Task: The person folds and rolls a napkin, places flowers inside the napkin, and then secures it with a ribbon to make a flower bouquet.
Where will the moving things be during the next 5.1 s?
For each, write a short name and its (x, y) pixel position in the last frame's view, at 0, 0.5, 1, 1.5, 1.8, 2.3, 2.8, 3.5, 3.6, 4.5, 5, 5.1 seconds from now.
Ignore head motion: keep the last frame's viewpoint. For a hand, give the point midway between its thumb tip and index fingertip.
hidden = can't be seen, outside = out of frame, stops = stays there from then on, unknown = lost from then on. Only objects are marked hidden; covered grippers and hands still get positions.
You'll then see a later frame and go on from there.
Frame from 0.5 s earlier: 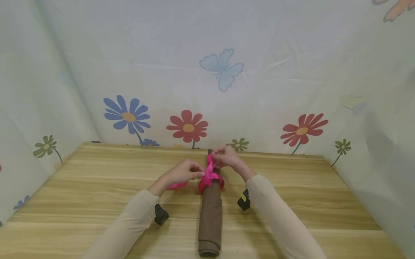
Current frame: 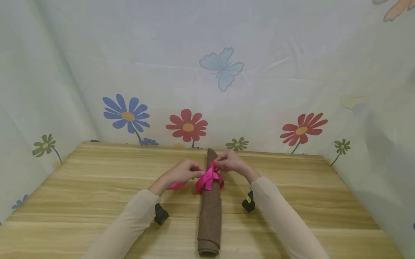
left hand: (201, 173) (200, 173) (199, 173) (198, 173) (199, 174) (199, 173) (199, 173) (195, 178) (194, 178) (183, 181) (177, 180) (176, 181)
right hand: (210, 164) (211, 164) (216, 171) (210, 183) (207, 185) (206, 186) (213, 183) (228, 180) (231, 180) (250, 179) (258, 180) (259, 181)

